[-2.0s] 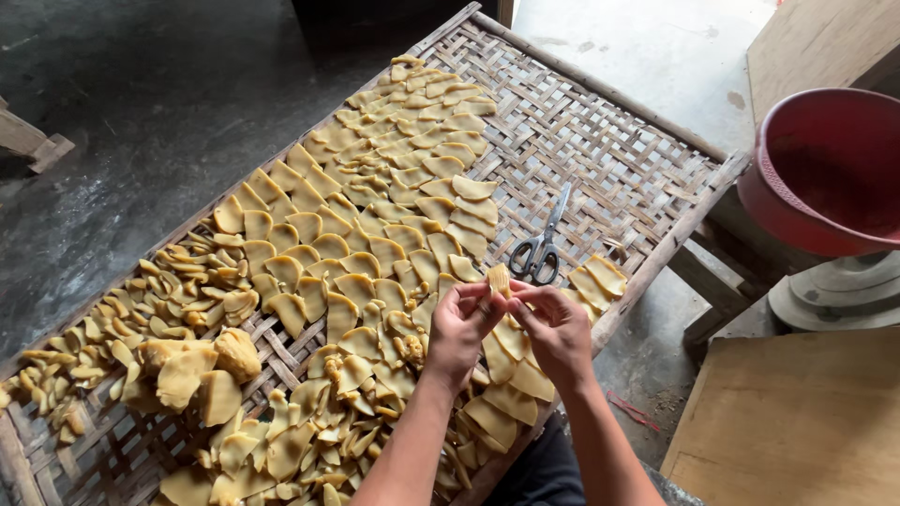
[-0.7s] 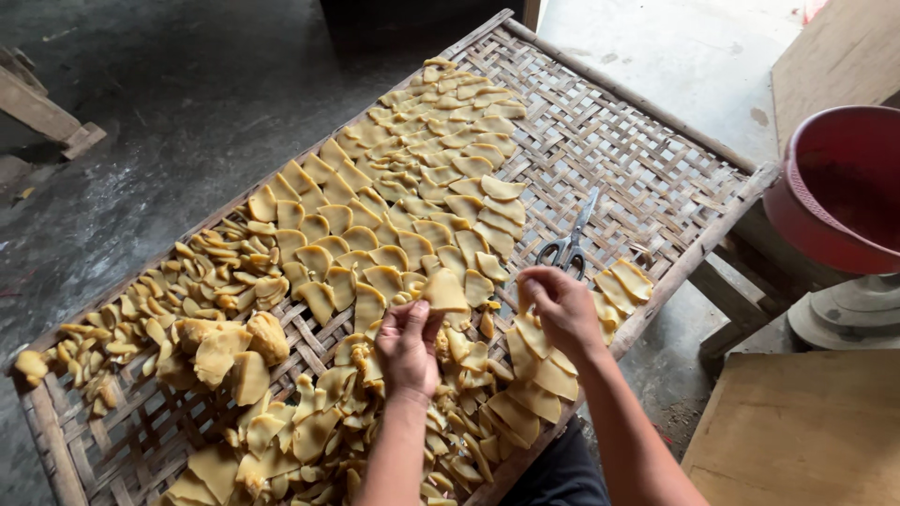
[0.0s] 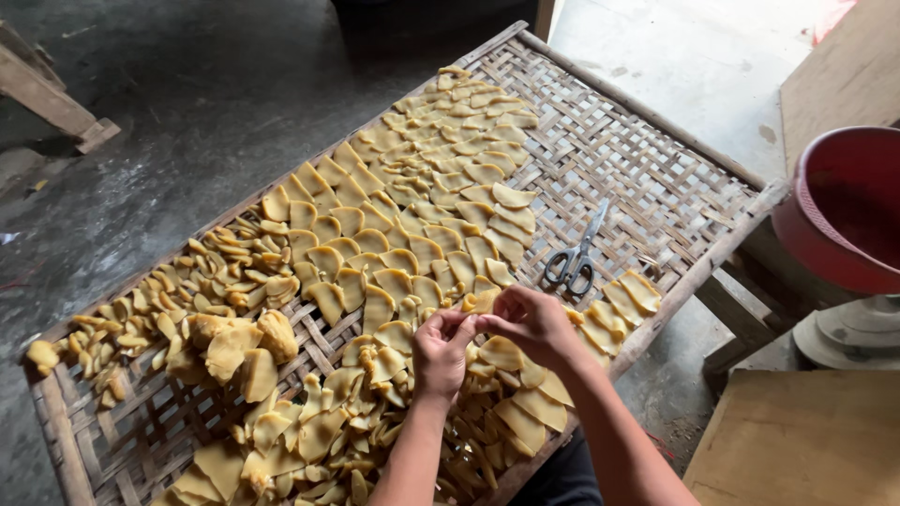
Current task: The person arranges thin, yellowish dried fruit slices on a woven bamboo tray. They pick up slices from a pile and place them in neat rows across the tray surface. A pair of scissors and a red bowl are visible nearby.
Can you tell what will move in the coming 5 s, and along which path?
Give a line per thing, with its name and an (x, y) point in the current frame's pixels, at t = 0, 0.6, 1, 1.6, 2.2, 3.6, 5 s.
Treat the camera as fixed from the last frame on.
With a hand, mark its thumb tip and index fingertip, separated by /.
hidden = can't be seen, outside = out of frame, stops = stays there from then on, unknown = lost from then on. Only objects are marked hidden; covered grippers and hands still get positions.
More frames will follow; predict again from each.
stack of yellow slices: (478, 302) (490, 294) (470, 293) (464, 306) (470, 302) (483, 322) (473, 293)
left hand: (473, 318)/(473, 317) (490, 306)/(489, 306) (449, 296)/(449, 298) (444, 306)/(442, 307) (456, 302)/(459, 302) (471, 314)/(473, 315) (449, 297)/(451, 298)
right hand: (480, 320)/(497, 319) (503, 307)/(509, 306) (542, 281)/(547, 279) (496, 300)/(500, 289) (487, 327)/(492, 309) (510, 304)/(502, 313) (578, 269)/(587, 272)

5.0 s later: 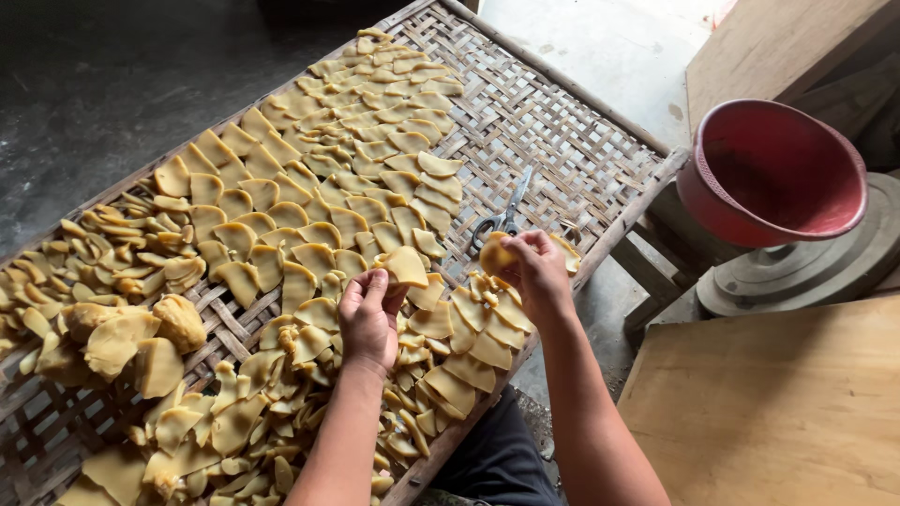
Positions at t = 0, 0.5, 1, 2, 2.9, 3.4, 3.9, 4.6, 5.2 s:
stack of yellow slices: (404, 267) (408, 265) (321, 277) (337, 279) (317, 284) (406, 273) (406, 278) (363, 277) (406, 283)
thin yellow slice: (496, 254) (451, 272) (438, 270) (408, 267) (347, 278) (452, 272) hidden hidden hidden
left hand: (378, 272)/(381, 273) (390, 268)/(390, 269) (299, 283)/(298, 285) (315, 285)/(317, 287) (317, 286)/(321, 289) (397, 272)/(397, 274) (408, 284)/(404, 280) (342, 283)/(343, 282) (401, 292)/(403, 284)
right hand: (507, 238)/(516, 241) (457, 262)/(452, 252) (443, 256)/(439, 250) (413, 251)/(410, 248) (346, 267)/(346, 256) (454, 266)/(451, 250) (412, 289)/(426, 285) (479, 239)/(485, 229) (409, 298)/(423, 295)

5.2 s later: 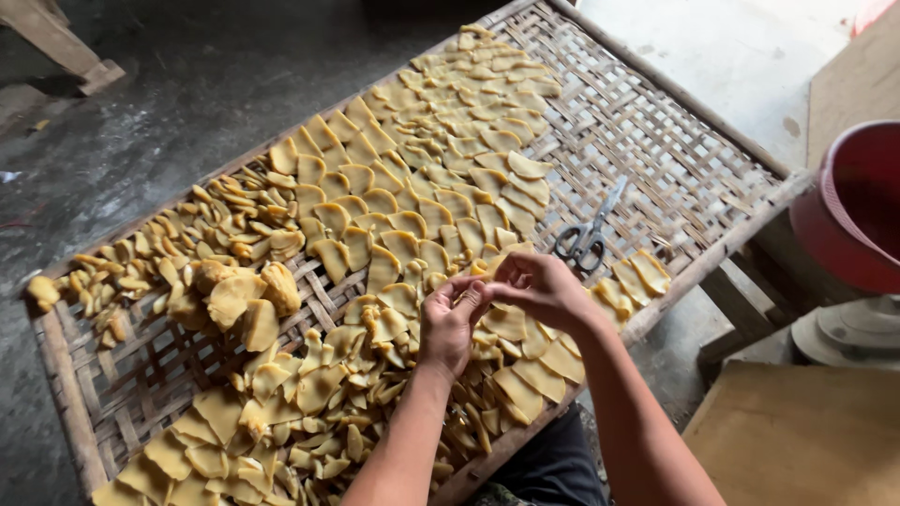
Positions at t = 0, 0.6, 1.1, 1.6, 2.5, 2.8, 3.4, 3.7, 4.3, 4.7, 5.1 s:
black-handled scissors: (589, 235) (589, 235) (589, 235) (589, 235) (589, 235) (589, 235) (589, 235) (590, 230) (614, 187) stops
stack of yellow slices: (485, 278) (496, 284) (499, 286) (502, 284) (510, 289) (499, 284) (487, 290) stops
thin yellow slice: (536, 255) (517, 260) stops
left hand: (479, 286)/(481, 279) (490, 292)/(496, 293) (500, 298)/(496, 295) (503, 297)/(504, 300) (505, 301)/(507, 303) (479, 286)/(481, 288) (472, 297)/(472, 294) (479, 294)/(478, 293) (494, 301)/(493, 291) (493, 293)/(499, 293) (492, 286)/(482, 296)
right hand: (488, 294)/(500, 293) (507, 294)/(505, 294) (513, 300)/(507, 296) (518, 304)/(516, 292) (524, 302)/(527, 303) (550, 273)/(552, 258) (545, 268)/(556, 249) (556, 278)/(574, 242) (499, 312)/(511, 297) (511, 294)/(507, 296) (537, 277)/(526, 283)

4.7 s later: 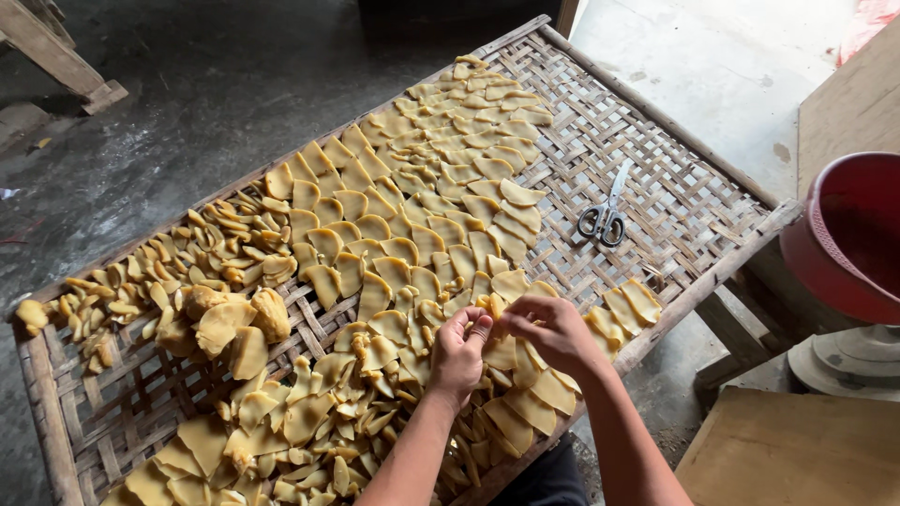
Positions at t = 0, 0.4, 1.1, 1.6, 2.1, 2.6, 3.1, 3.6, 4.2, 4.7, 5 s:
stack of yellow slices: (492, 309) (486, 312) (474, 317) (497, 307) (501, 307) (505, 318) (518, 314) (521, 318) (520, 321) (518, 319) (524, 326)
thin yellow slice: hidden (516, 310) (532, 262) stops
thin yellow slice: hidden hidden hidden (532, 301) (564, 277) stops
left hand: (489, 316)/(496, 317) (488, 310)/(478, 319) (466, 312)/(459, 324) (497, 319)/(490, 290) (501, 309)/(506, 302) (489, 308)/(505, 307) (507, 312)/(512, 310) (515, 318)/(518, 315) (513, 321)/(517, 324) (495, 310)/(505, 316) (510, 319)/(516, 320)
right hand: (506, 318)/(503, 319) (533, 302)/(522, 307) (531, 264)/(531, 245) (544, 299)/(538, 286) (553, 278)/(567, 257) (523, 315)/(522, 311) (523, 313)/(531, 311) (524, 332)/(525, 321) (523, 330)/(526, 324) (526, 327)/(527, 308) (529, 329)/(535, 315)

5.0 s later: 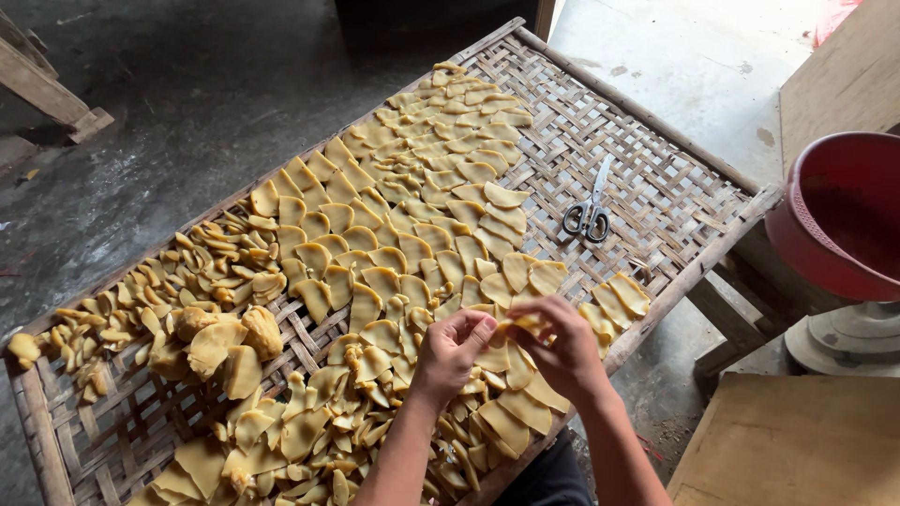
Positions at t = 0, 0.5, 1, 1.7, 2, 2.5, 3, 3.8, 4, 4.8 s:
stack of yellow slices: (506, 327) (500, 321) (498, 321) (489, 323) (491, 328) (502, 331) (574, 296) hidden hidden hidden
thin yellow slice: hidden hidden (546, 315) (552, 317) (554, 307) (564, 309) hidden hidden hidden hidden
stack of yellow slices: (242, 372) (242, 372) (242, 372) (242, 372) (242, 372) (242, 372) (242, 372) (242, 372) (247, 369) (267, 352)
left hand: (492, 321)/(499, 322) (490, 326)/(498, 328) (461, 315)/(468, 314) (465, 312)/(470, 313) (465, 315)/(472, 315) (478, 318)/(485, 318) (496, 328)/(510, 321) (345, 327)/(347, 321) (274, 362)/(274, 353) (267, 372)/(263, 354)
right hand: (511, 330)/(517, 316) (506, 342)/(509, 334) (578, 312)/(563, 304) (557, 310)/(562, 289) (558, 294)/(562, 292) (559, 296)/(568, 285) (584, 291)/(574, 281) (369, 322)/(368, 311) (280, 356)/(276, 342) (268, 375)/(252, 345)

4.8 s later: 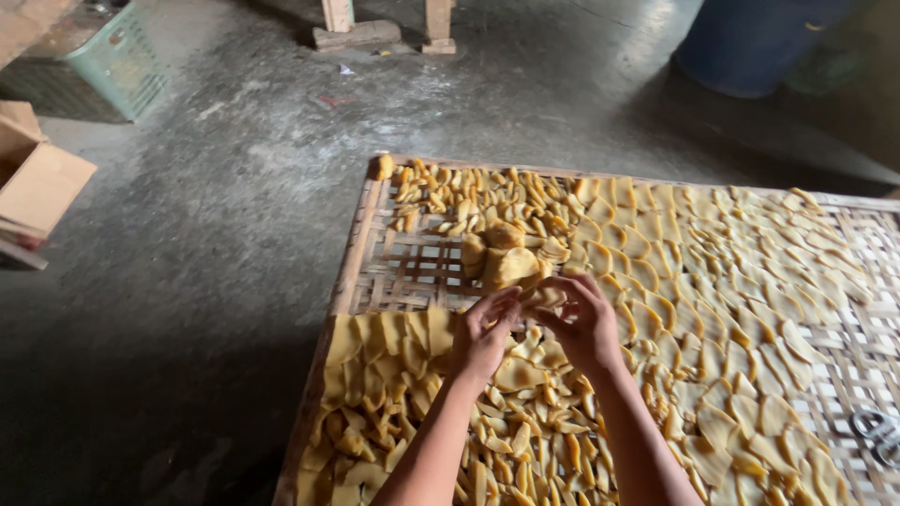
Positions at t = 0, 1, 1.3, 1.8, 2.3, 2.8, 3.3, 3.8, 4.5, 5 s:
stack of yellow slices: (540, 297) (823, 458) (814, 476) (732, 401) (741, 407) (794, 447) (807, 458) (790, 456) (766, 423) (765, 448)
thin yellow slice: hidden hidden hidden (811, 446) (831, 416) (844, 420) stops
left hand: (519, 309)/(521, 293) (806, 479)/(792, 457) (801, 481)/(796, 454) (707, 394)/(714, 383) (732, 412)/(724, 393) (772, 467)/(761, 439) (787, 462)/(774, 457) (777, 456)/(771, 452) (744, 416)/(738, 414) (761, 459)/(756, 445)
right hand: (532, 314)/(541, 284) (804, 485)/(796, 479) (805, 493)/(792, 491) (813, 454)/(823, 462) (793, 410)/(806, 409) (791, 472)/(792, 465) (799, 482)/(786, 478) (782, 480)/(784, 482) outside/(822, 488) (764, 470)/(763, 460)

